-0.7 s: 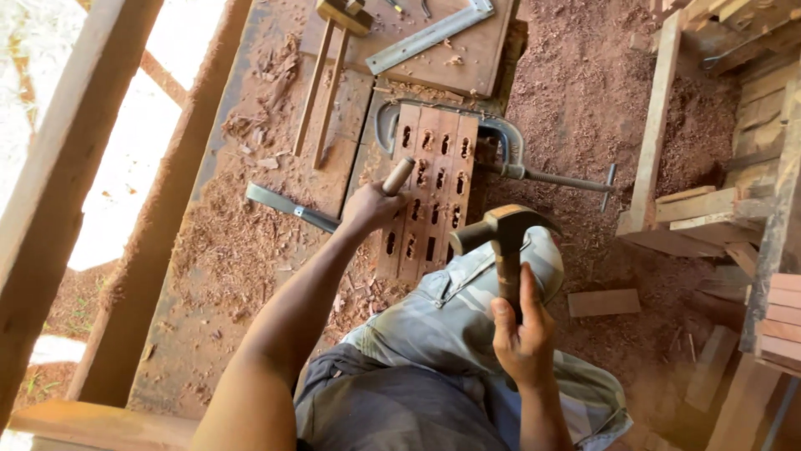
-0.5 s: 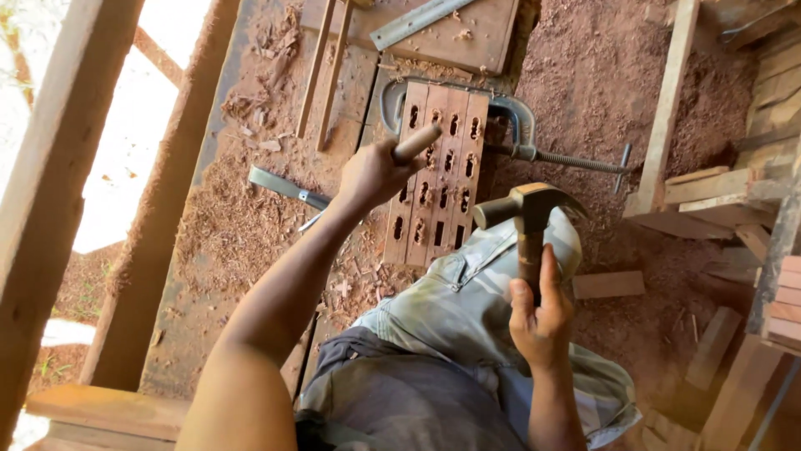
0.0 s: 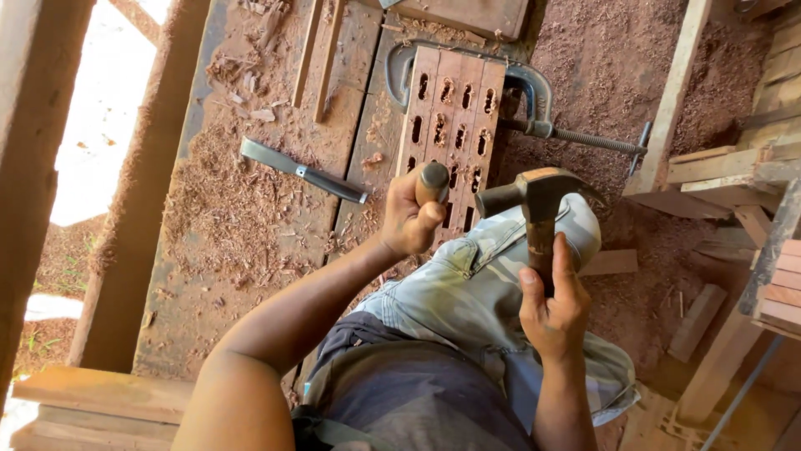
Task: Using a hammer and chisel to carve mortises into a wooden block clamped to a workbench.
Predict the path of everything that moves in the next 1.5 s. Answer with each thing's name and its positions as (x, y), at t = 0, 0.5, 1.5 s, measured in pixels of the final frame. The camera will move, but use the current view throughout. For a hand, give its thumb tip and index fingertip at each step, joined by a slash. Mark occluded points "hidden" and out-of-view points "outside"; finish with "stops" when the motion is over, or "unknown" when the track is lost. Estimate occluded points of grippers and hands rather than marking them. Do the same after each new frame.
chisel with wooden handle: (431, 187) (443, 185) (454, 233)
left hand: (446, 210)/(446, 202) (460, 209)/(455, 203) (483, 238)/(472, 217)

